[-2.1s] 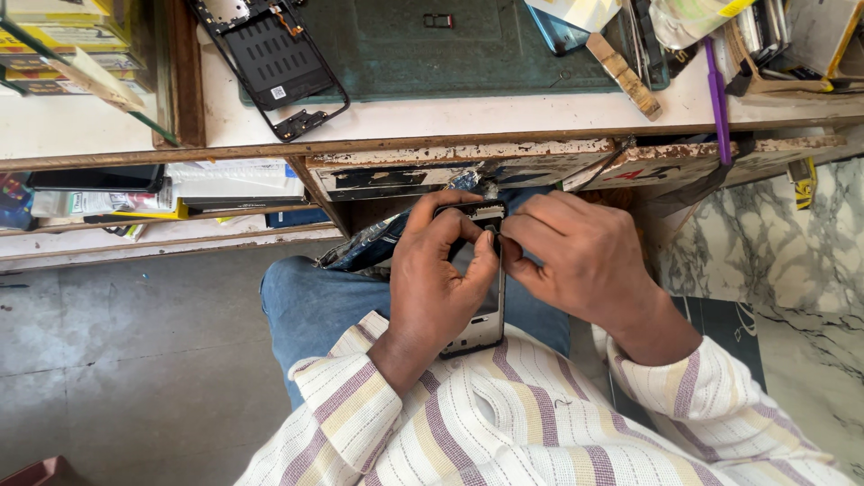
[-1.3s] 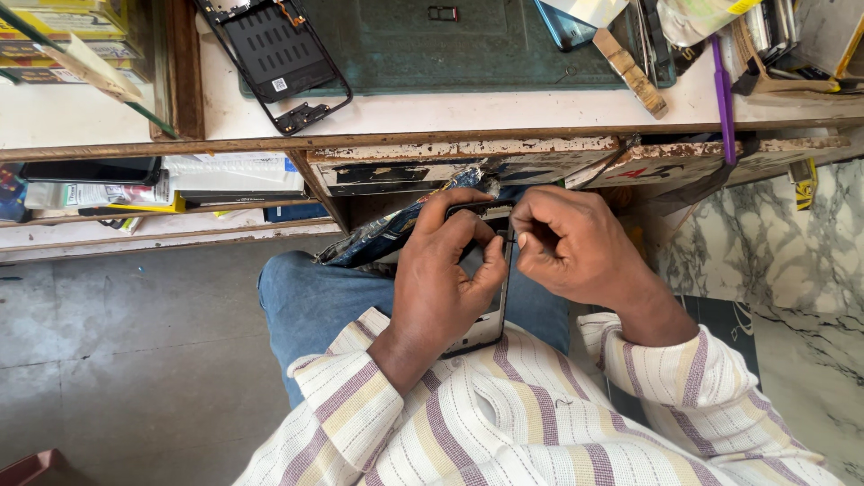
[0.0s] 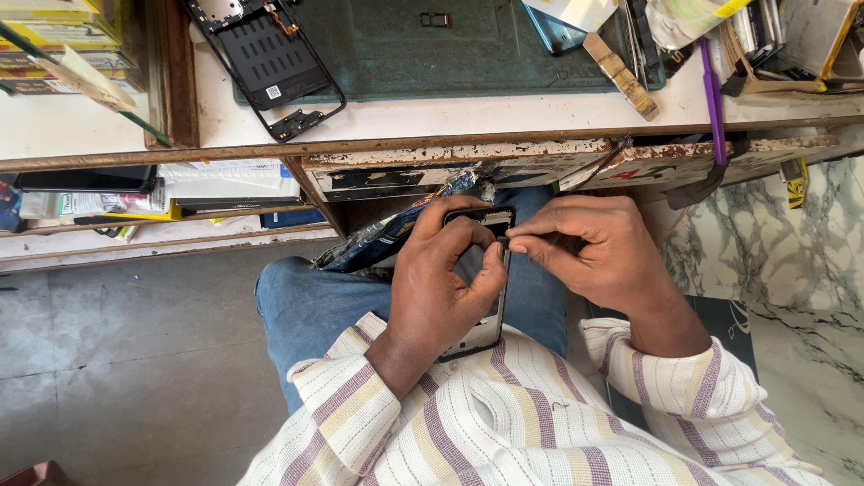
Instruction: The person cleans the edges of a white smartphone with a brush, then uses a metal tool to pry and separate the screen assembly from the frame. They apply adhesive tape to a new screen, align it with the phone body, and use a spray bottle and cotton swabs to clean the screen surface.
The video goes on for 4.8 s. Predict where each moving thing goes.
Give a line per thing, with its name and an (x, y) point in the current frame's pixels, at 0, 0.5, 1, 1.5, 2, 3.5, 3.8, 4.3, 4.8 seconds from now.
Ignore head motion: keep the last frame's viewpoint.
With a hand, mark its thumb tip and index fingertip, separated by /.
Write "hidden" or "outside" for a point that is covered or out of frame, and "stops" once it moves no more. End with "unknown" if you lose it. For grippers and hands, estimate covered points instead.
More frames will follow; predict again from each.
right hand: (520, 243)/(516, 232) (519, 230)/(517, 234) (514, 232)/(526, 225) (530, 218)/(539, 225) (522, 239)/(523, 228) (512, 239)/(525, 231) (519, 237)/(514, 223) (506, 231)/(504, 225) (509, 225)/(505, 221)

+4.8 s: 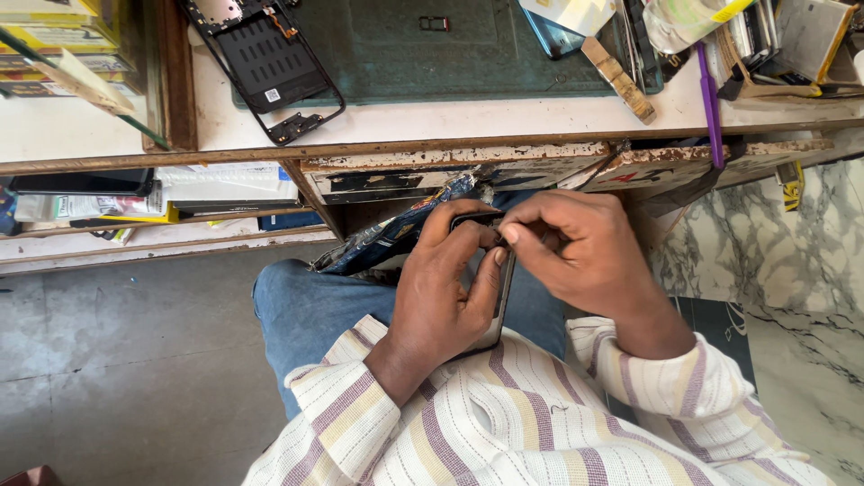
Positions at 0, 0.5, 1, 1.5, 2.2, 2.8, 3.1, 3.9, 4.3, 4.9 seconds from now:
white smartphone: (479, 285) (482, 289) (485, 282) (489, 284) (477, 282) (484, 275) (486, 276) (487, 272) (476, 267) (464, 266)
left hand: (498, 253)/(494, 243) (500, 256)/(496, 245) (498, 245)/(491, 238) (503, 244)/(497, 236) (487, 239)/(482, 235) (492, 231)/(489, 230) (500, 237)/(495, 229) (479, 229)/(474, 203) (466, 219)/(468, 180) (463, 206)/(468, 198)
right hand: (510, 229)/(507, 224) (508, 243)/(511, 230) (563, 204)/(573, 215) (521, 242)/(519, 234) (534, 178)/(537, 200) (510, 236)/(508, 217) (520, 235)/(520, 219) (518, 212)/(523, 195) (498, 200)/(502, 182) (477, 202)/(478, 184)

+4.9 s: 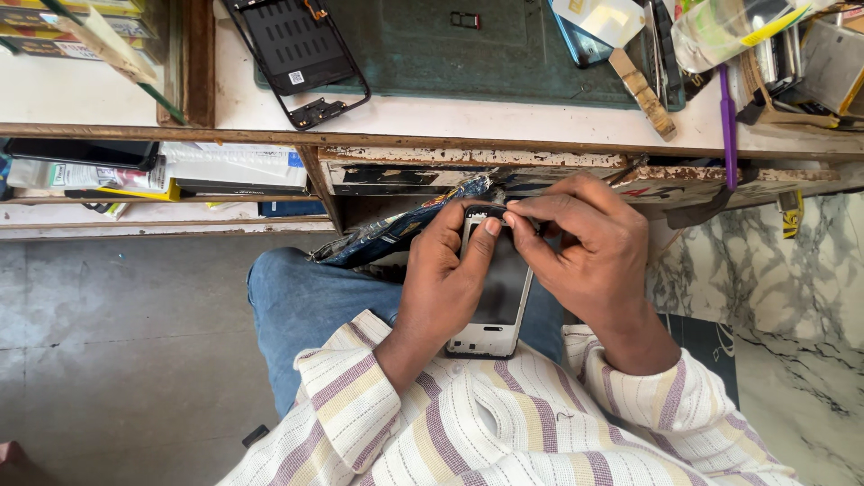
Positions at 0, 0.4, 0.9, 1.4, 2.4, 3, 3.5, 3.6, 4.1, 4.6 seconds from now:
white smartphone: (493, 281) (496, 282) (504, 289) (507, 289) (509, 296) (498, 294) (497, 296) (497, 296) (484, 287) (480, 290)
left hand: (496, 221)/(500, 212) (497, 222)/(501, 218) (498, 235)/(502, 231) (520, 250)/(526, 238) (517, 257)/(517, 256) (514, 240)/(518, 239) (512, 242)/(507, 245) (511, 243)/(506, 249) (490, 233)/(495, 230) (481, 230)/(486, 233)
right hand: (512, 218)/(516, 200) (515, 219)/(519, 203) (524, 243)/(528, 213) (539, 256)/(545, 239) (541, 273)/(543, 241) (547, 245)/(539, 227) (538, 245)/(541, 233) (534, 244)/(541, 235) (523, 233)/(514, 212) (522, 245)/(509, 215)

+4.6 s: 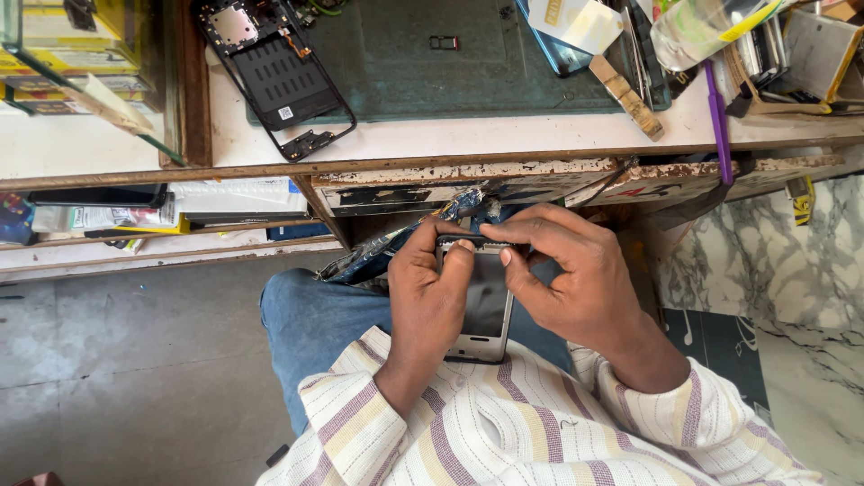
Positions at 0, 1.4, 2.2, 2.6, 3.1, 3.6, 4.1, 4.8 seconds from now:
white smartphone: (481, 298) (505, 37) (476, 48) (483, 55) stops
white and orange screen package: hidden hidden hidden hidden outside outside (629, 249) (555, 282)
left hand: (465, 241)/(471, 244) (458, 248)/(470, 224) (394, 188)/(394, 171) outside outside outside (722, 332)/(623, 167) (576, 328)/(628, 221)
right hand: (505, 253)/(488, 225) (510, 86)/outside (486, 85)/outside (605, 135)/(628, 83) (696, 216)/(699, 197) (819, 174)/outside (614, 309)/(622, 271) (632, 311)/(638, 279)

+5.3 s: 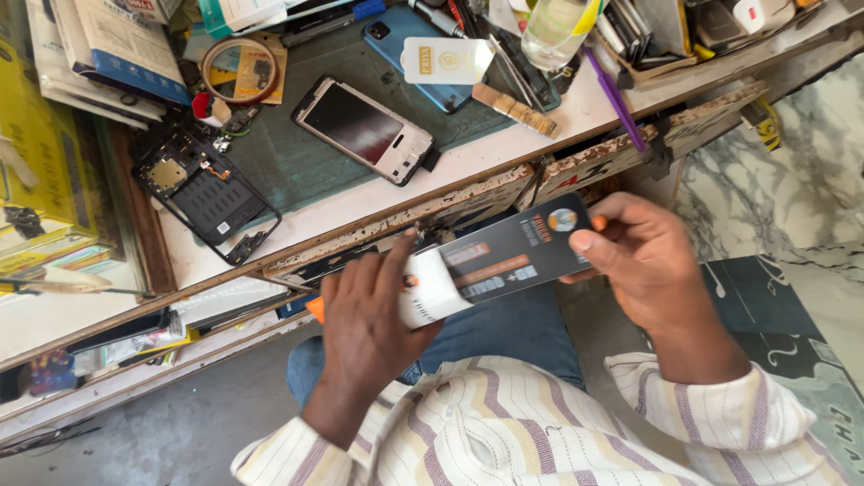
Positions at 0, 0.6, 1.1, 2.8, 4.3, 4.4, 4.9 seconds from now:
white and orange screen package: (394, 297) (381, 380) (393, 377) hidden hidden hidden hidden
replacement phone screen: (505, 255) (490, 353) (488, 309) (636, 211) (544, 291) (542, 290) (549, 295)
left hand: (437, 327)/(407, 234) (395, 291)/(438, 315) (402, 297)/(427, 297) outside (498, 346)/(494, 321) (491, 338)/(491, 318) (486, 332)/(480, 325)
right hand: (584, 240)/(588, 234) (548, 390)/(553, 380) (528, 382)/(558, 250) (650, 238)/(623, 158) (554, 348)/(536, 223) stops

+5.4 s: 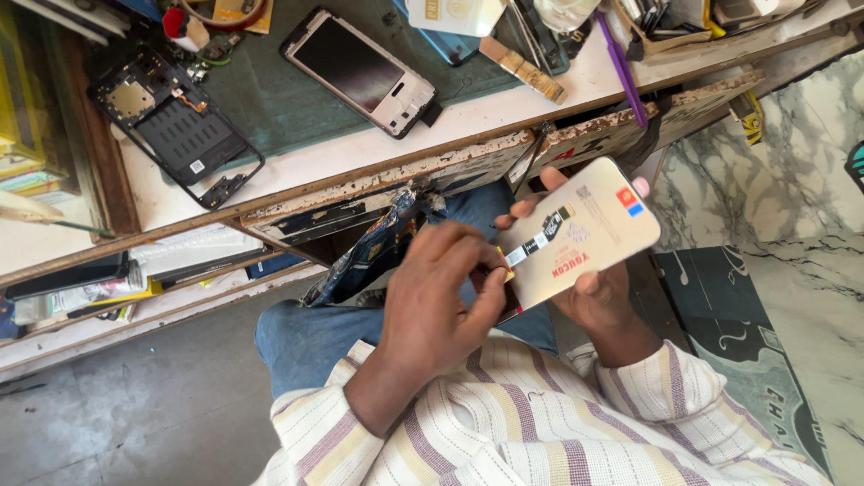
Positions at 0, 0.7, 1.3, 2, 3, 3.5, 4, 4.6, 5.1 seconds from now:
replacement phone screen: (572, 239) (452, 264) (418, 232) (414, 228) (402, 222) (404, 221) (397, 217) (387, 216) (386, 218)
left hand: (501, 278)/(492, 267) (470, 279)/(474, 266) (452, 255)/(454, 245) (445, 248)/(448, 262) (435, 241)/(435, 230) (436, 242)/(419, 218) (436, 235)/(435, 230) (424, 234)/(425, 241) (421, 234)/(414, 219)
right hand: (588, 278)/(550, 171) (477, 250)/(475, 206) (468, 258)/(470, 245) (463, 270)/(464, 258) (458, 264)/(459, 228) (454, 263)/(459, 252) (450, 259)/(448, 244) (450, 278)/(439, 265) (440, 284)/(440, 272)

